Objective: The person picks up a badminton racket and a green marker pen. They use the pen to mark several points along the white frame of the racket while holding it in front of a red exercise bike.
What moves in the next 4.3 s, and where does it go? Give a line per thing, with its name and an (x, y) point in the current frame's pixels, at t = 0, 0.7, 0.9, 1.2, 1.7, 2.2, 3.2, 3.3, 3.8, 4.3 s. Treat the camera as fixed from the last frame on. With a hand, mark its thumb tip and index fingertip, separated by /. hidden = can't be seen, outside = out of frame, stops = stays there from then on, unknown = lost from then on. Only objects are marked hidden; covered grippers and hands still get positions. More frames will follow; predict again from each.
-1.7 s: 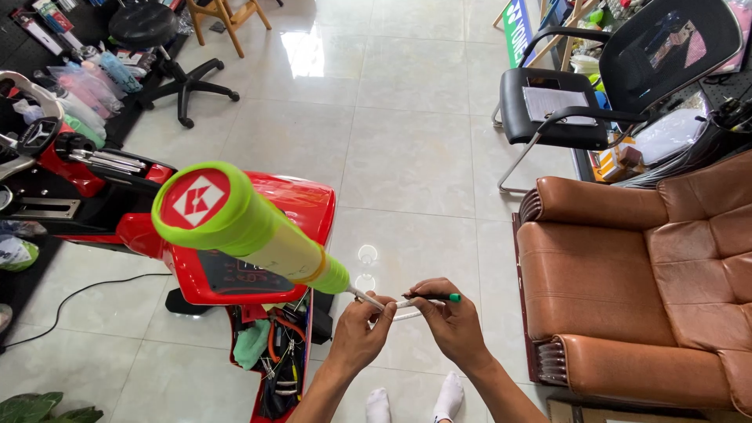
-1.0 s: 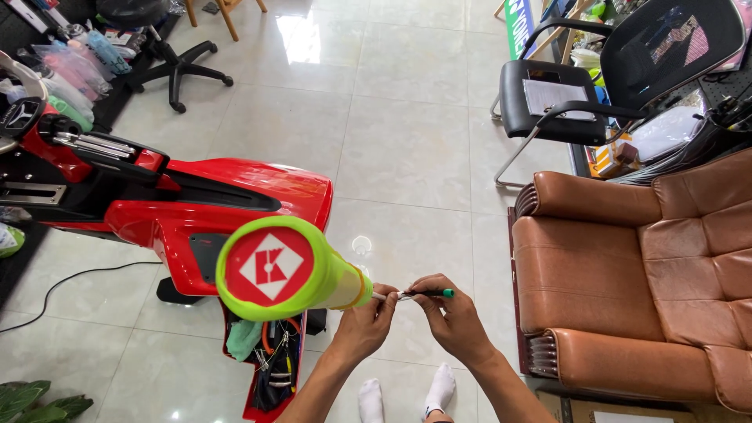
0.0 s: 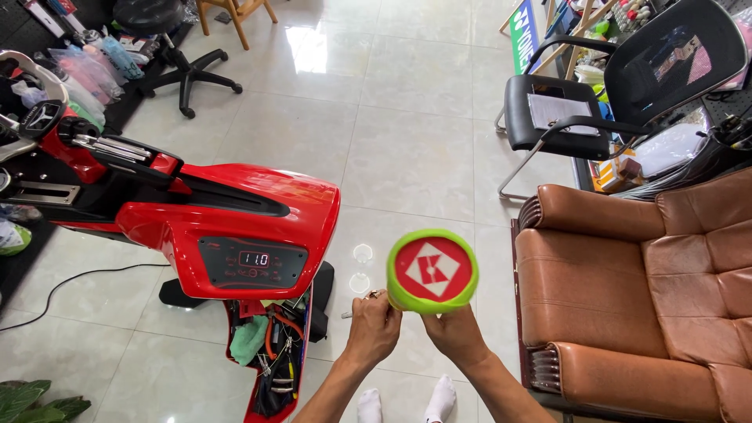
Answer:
white badminton racket with neon green grip: (428, 280) (401, 295) (365, 286) (350, 292) (364, 328) (366, 337) (363, 326) (348, 315) (348, 328) (346, 311)
left hand: (399, 303)/(399, 308) (416, 309)/(411, 296) (400, 302)/(399, 303) (401, 300)/(399, 285) (403, 300)/(402, 302) (404, 305)/(405, 307) (405, 306)/(404, 307) (402, 303)/(398, 305) (403, 296)/(400, 298) (403, 297)/(401, 300)
right hand: (418, 303)/(413, 289) (416, 304)/(425, 282) (428, 293)/(428, 289) (428, 298)/(428, 291) (424, 303)/(425, 298) (423, 312)/(422, 306) (418, 300)/(423, 301) (427, 296)/(430, 291) (424, 299)/(424, 292) (423, 302)/(422, 294)

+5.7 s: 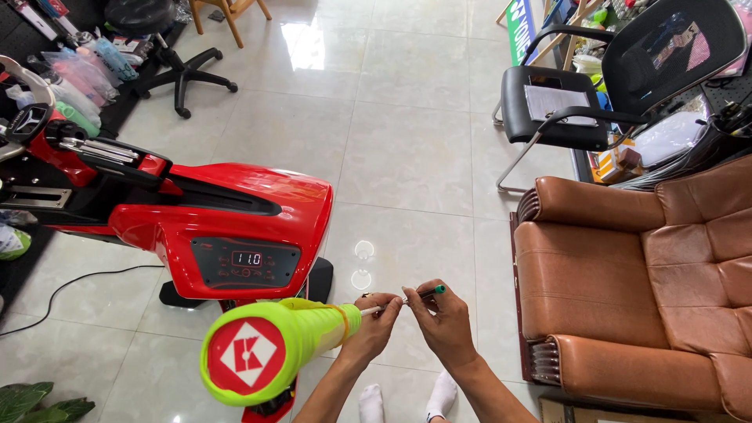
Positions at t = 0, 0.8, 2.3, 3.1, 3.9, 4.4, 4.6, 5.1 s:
white badminton racket with neon green grip: (363, 313) (338, 292) (301, 312) (312, 319) (334, 341) (331, 341) (311, 319) (302, 316)
black marker pen with green end: (429, 293) (453, 285) (437, 297) (429, 302) (435, 298) (445, 297) (451, 293) (445, 298)
left hand: (399, 301)/(400, 303) (385, 304)/(393, 288) (392, 295)/(391, 295) (394, 297)/(392, 296) (401, 305)/(401, 305) (402, 305)/(397, 304) stops
right hand: (407, 293)/(417, 296) (431, 284)/(432, 283) (418, 298)/(419, 290) (414, 304)/(412, 299) (412, 296)/(419, 295) (422, 298)/(426, 295) (429, 297)/(433, 287) (429, 299)/(428, 293)

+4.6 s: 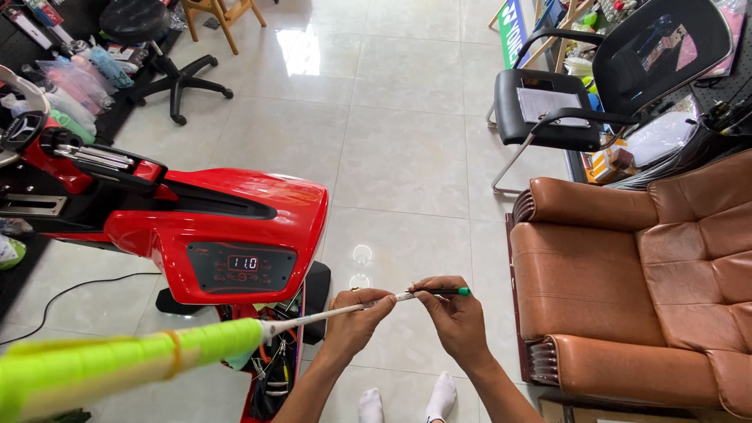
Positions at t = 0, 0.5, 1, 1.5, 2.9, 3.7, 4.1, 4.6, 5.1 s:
white badminton racket with neon green grip: (305, 320) (297, 318) (298, 323) (309, 330) (290, 330) (275, 321) stops
black marker pen with green end: (444, 291) (439, 296) (436, 295) (428, 300) (445, 288) (422, 283) (455, 271) (440, 279) (438, 282)
right hand: (423, 296)/(427, 286) (423, 298)/(422, 292) (422, 297)/(421, 292) (415, 302)/(413, 294) (424, 287)/(426, 286) (413, 292)/(405, 284) (455, 267)/(434, 275) (424, 284)/(424, 278) (421, 287)/(420, 280)

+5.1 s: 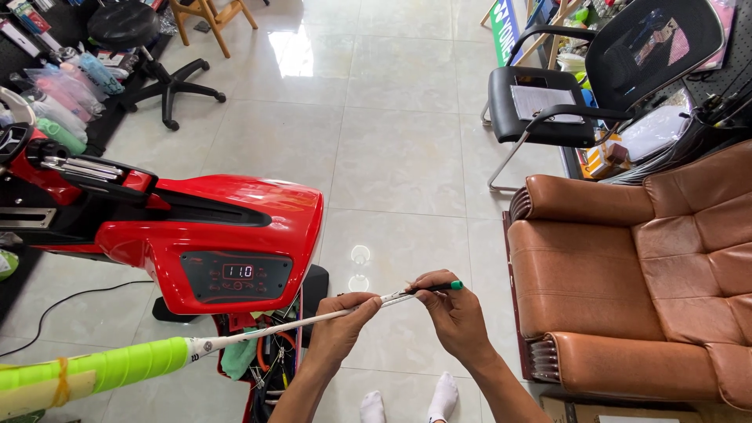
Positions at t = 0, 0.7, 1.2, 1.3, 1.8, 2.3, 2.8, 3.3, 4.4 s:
white badminton racket with neon green grip: (275, 329) (283, 341) (311, 354) (314, 357) (337, 366) (344, 365) (303, 357) (253, 343) (270, 353)
left hand: (377, 301)/(381, 301) (379, 303)/(382, 302) (384, 308)/(386, 304) (385, 307)/(386, 304) (393, 307)/(390, 306) (394, 310)/(390, 307) (368, 298)/(370, 291) (365, 300)/(368, 295) (367, 308)/(371, 304)
right hand: (419, 293)/(418, 285) (410, 296)/(413, 291) (411, 292)/(415, 290) (412, 289)/(417, 288) (415, 282)/(421, 290) (417, 281)/(421, 290) (428, 277)/(427, 274) (420, 283)/(419, 275) (407, 291)/(408, 286)

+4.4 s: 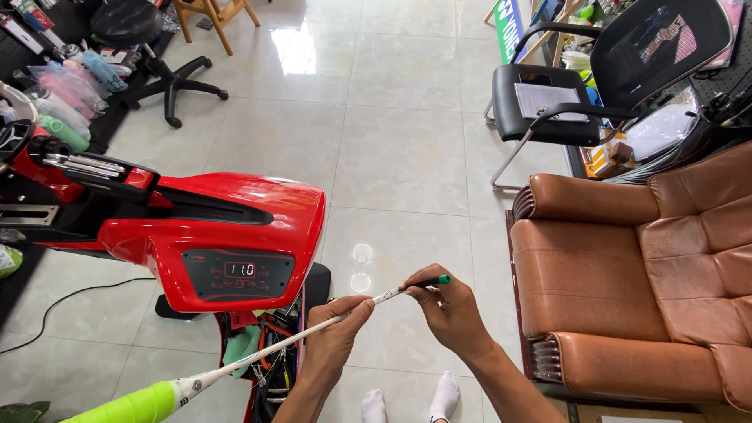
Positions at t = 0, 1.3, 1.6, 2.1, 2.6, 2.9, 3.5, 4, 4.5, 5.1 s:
white badminton racket with neon green grip: (273, 349) (246, 345) (243, 344) (241, 342) (243, 340) (259, 353) (261, 356) (254, 356) (255, 351) (262, 363)
black marker pen with green end: (428, 282) (444, 280) (441, 282) (468, 273) (432, 284) (432, 287) stops
left hand: (370, 305)/(374, 301) (363, 305)/(369, 301) (364, 303)/(368, 299) (359, 306)/(366, 301) (359, 305)/(366, 303) (362, 312)/(369, 308) (363, 314)/(370, 310) stops
right hand: (410, 288)/(411, 283) (423, 285)/(423, 278) (423, 288)/(423, 279) (453, 271)/(445, 268) (411, 292)/(405, 273) (407, 299)/(408, 279) (410, 301)/(411, 283) stops

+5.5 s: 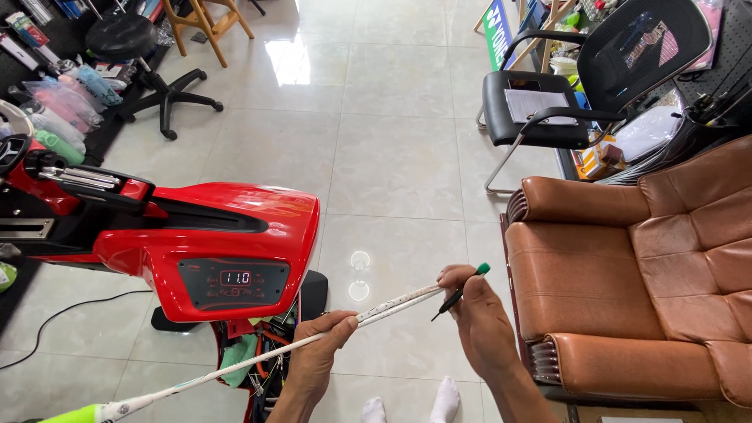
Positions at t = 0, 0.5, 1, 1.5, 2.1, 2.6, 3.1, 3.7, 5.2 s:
white badminton racket with neon green grip: (241, 365) (242, 357) (242, 357) (250, 365) (261, 369) (239, 355) (246, 347) (253, 350) (253, 353)
black marker pen with green end: (459, 293) (442, 279) (434, 285) (422, 290) (424, 282) (444, 275) (431, 288) (432, 290) (436, 296)
right hand: (478, 276)/(447, 284) (427, 286)/(423, 277) (421, 292)/(418, 286) (413, 298)/(406, 294) (408, 291)/(411, 286) (431, 278)/(423, 277) (409, 296)/(407, 273) (405, 300)/(408, 285) (416, 301)/(412, 291)

